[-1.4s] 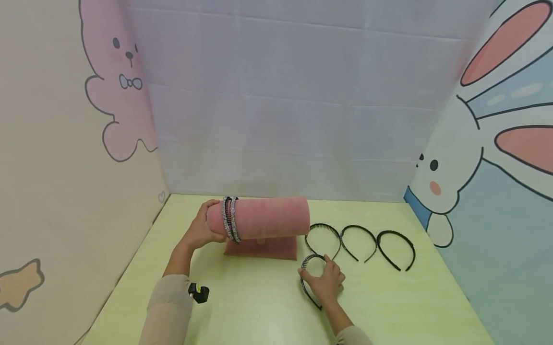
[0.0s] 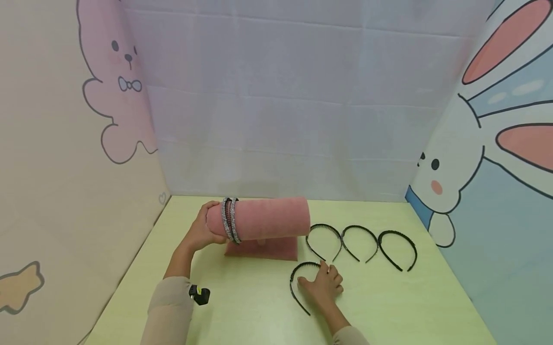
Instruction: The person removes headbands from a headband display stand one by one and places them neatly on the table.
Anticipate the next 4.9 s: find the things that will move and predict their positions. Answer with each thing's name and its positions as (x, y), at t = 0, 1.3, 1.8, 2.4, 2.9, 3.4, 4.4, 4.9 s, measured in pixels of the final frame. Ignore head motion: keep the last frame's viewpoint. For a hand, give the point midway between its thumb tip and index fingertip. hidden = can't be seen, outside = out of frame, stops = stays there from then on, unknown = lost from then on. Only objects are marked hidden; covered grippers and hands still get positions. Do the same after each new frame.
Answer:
right hand: (310, 269) (315, 233) (309, 221) (299, 208) (288, 201) (274, 200) (245, 202) (234, 203)

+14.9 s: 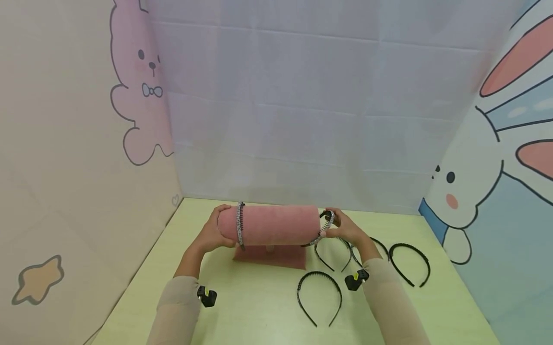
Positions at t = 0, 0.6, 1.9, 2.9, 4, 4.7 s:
silver rhinestone toothed headband: (327, 226) (332, 235) (342, 251) (357, 271) (361, 287) (361, 290)
right hand: (323, 220) (332, 228) (341, 242) (353, 259) (357, 272) (357, 277)

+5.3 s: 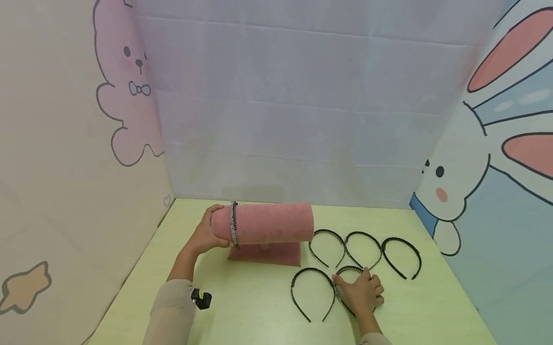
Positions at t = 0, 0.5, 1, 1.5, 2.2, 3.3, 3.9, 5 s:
right hand: (350, 272) (349, 267) (337, 254) (324, 242) (306, 230) (279, 214) (268, 215) (244, 212)

